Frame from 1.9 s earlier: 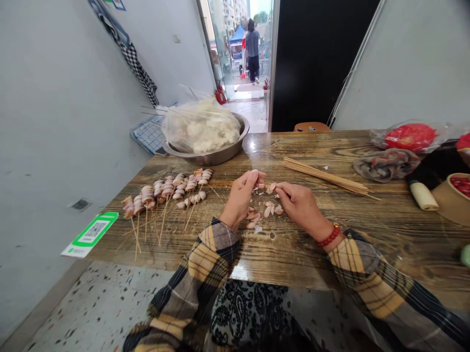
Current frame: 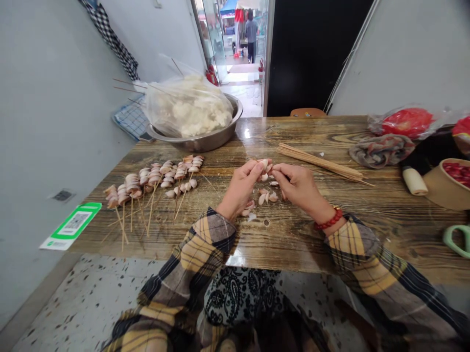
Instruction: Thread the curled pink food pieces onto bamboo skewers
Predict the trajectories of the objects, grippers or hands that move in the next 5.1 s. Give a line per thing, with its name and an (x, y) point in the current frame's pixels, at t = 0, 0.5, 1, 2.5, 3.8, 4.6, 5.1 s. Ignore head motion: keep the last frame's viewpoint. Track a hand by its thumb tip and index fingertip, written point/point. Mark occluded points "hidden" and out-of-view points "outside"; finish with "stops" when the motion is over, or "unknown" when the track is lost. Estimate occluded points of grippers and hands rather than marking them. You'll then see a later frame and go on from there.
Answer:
bamboo skewer with pink food pieces: (269, 168) (294, 148) (292, 149) (287, 152) (266, 171) stops
curled pink food piece: (264, 164) (292, 144) (288, 145) (283, 149) hidden hidden hidden
curled pink food piece: hidden hidden hidden (252, 179) (240, 157) stops
left hand: (264, 163)/(271, 165) (254, 167)/(258, 167) (259, 181)/(268, 183) (253, 183)/(258, 178) (239, 155)/(241, 157) (244, 156)/(239, 159) (245, 155)/(237, 159)
right hand: (273, 172)/(266, 178) (301, 154)/(292, 155) (296, 155)/(288, 158) (292, 158)/(284, 162) (273, 175)/(270, 183) stops

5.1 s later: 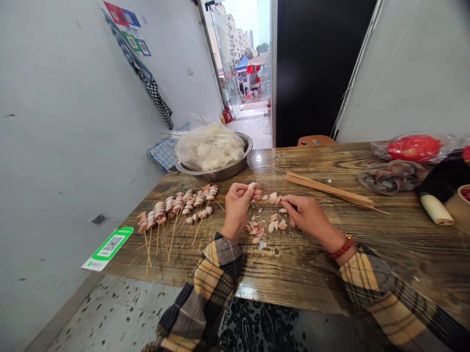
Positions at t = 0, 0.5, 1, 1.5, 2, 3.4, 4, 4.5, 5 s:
bamboo skewer with pink food pieces: (275, 198) (274, 200) (273, 201) (273, 201) (274, 200) (302, 174) (303, 172) (302, 171) (301, 175)
curled pink food piece: (253, 187) (252, 187) (252, 186) (254, 188) (267, 191) (299, 166) hidden hidden hidden
left hand: (256, 186)/(249, 189) (256, 186)/(249, 189) (256, 186)/(250, 188) (258, 187)/(253, 190) (269, 193)/(262, 194) (276, 196)/(277, 193) (277, 210)/(279, 209) (298, 212)/(301, 214) (285, 204)/(289, 204)
right hand: (283, 203)/(281, 211) (280, 205)/(277, 211) (280, 206)/(278, 213) (279, 206)/(277, 214) (279, 203)/(275, 211) (308, 178)/(302, 184) (308, 177)/(301, 183) (310, 177)/(302, 181) (308, 182)/(300, 187)

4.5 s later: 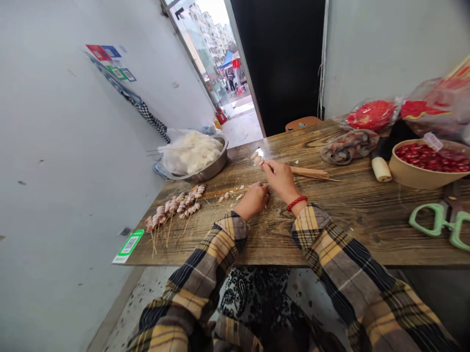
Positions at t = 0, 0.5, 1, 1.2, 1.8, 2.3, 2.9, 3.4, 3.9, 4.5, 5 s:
bamboo skewer with pink food pieces: (259, 161) (259, 165) (254, 171) (254, 168) (241, 187) (243, 192) (243, 191) (243, 191) (243, 191) (243, 191) (239, 189)
curled pink food piece: hidden hidden hidden (234, 191) (224, 186) (222, 185) (226, 185) (225, 184) (226, 183) (229, 184) (231, 185)
left hand: (267, 195)/(270, 197) (253, 191)/(257, 191) (224, 188)/(229, 185) (232, 187)/(234, 181) (228, 186)/(230, 183) (222, 185)/(228, 183) (222, 185)/(225, 182) (222, 185)/(223, 181) (222, 185)/(222, 180) (224, 185)/(225, 180) (227, 185)/(234, 185)
right hand: (265, 165)/(262, 170) (264, 170)/(262, 174) (258, 175)/(256, 178) (259, 173)/(257, 176) (246, 189)/(246, 193) (247, 195)/(248, 199) (247, 194)/(249, 200) (247, 195)/(249, 201) (247, 194)/(249, 201) (248, 195)/(249, 202) (244, 193)/(245, 200)

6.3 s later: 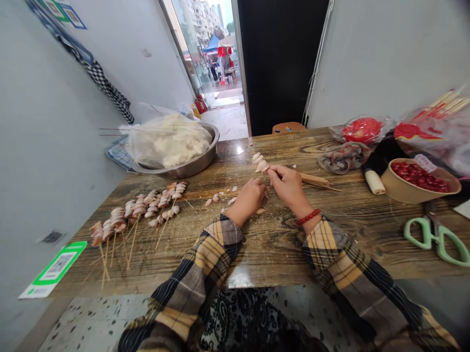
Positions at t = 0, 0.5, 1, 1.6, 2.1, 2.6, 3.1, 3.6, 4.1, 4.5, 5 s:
bamboo skewer with pink food pieces: (261, 164) (255, 169) (242, 190) (241, 196) (242, 196) (240, 196) (239, 195) (239, 196) (237, 196) stops
curled pink food piece: hidden (237, 179) (217, 188) (217, 187) (224, 190) (218, 188) stops
left hand: (267, 194)/(268, 199) (242, 182)/(242, 182) (217, 186)/(217, 185) (217, 187)/(219, 185) (221, 187)/(225, 185) (218, 188)/(219, 183) (216, 187)/(219, 183) (217, 187)/(217, 184) (216, 187)/(215, 182) stops
right hand: (268, 171)/(263, 175) (263, 175)/(259, 182) (250, 192)/(252, 202) (247, 200)/(248, 208) (249, 200)/(250, 208) (247, 199)/(246, 204) (247, 200)/(246, 206) (246, 200)/(246, 206) (245, 200)/(246, 209) (244, 200)/(244, 208) (242, 202)/(244, 212)

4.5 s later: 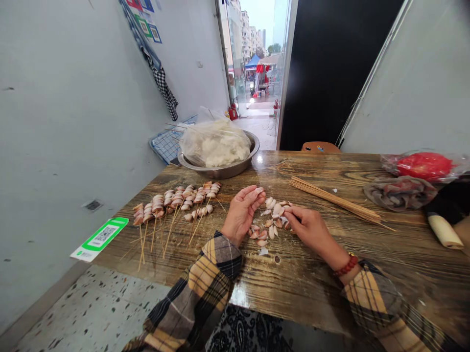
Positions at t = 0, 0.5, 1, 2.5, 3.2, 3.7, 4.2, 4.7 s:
bamboo skewer with pink food pieces: (277, 208) (273, 209) (270, 205) (295, 181) (290, 186) (281, 194) (274, 203) (272, 203)
curled pink food piece: (260, 191) (260, 191) (264, 193) (287, 172) (282, 177) (272, 185) hidden hidden
left hand: (259, 193)/(256, 188) (261, 193)/(255, 188) (265, 193)/(258, 191) (268, 236)/(263, 232) (265, 227)/(263, 229) (258, 193)/(259, 197) (254, 191)/(256, 188) (255, 192)/(256, 189)
right hand: (285, 213)/(282, 221) (282, 215)/(281, 225) (279, 212)/(278, 220) (309, 196)/(300, 194) (303, 200)/(295, 197) (295, 206)/(288, 205) (287, 212)/(278, 211) (287, 213)/(279, 210)

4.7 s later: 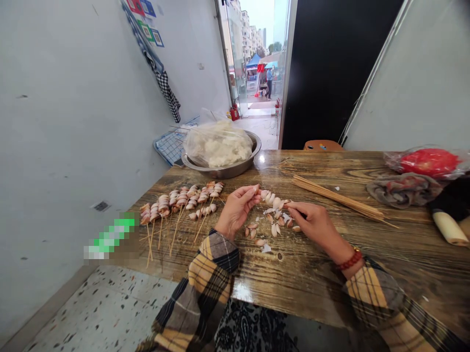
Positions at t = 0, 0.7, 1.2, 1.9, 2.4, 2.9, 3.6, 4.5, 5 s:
bamboo skewer with pink food pieces: (274, 201) (272, 202) (269, 200) (272, 203) (269, 192) (266, 193) (264, 189) (258, 197) (258, 197)
curled pink food piece: (256, 189) (256, 190) (254, 190) (260, 194) (259, 182) (257, 180) (256, 177) (249, 187) (248, 186)
left hand: (257, 190)/(258, 188) (259, 192)/(260, 189) (252, 185)/(262, 192) (261, 190)/(266, 198) (275, 198)/(278, 201) (280, 201)/(280, 205) (270, 194)/(275, 193) (259, 190)/(269, 192) (246, 182)/(255, 185)
right hand: (289, 210)/(281, 208) (287, 214)/(278, 214) (286, 211)/(278, 211) (286, 215)/(279, 215) (283, 207)/(277, 208) (276, 207)/(279, 220) (272, 205)/(272, 214) (270, 215)/(268, 218) (268, 212)/(265, 217)

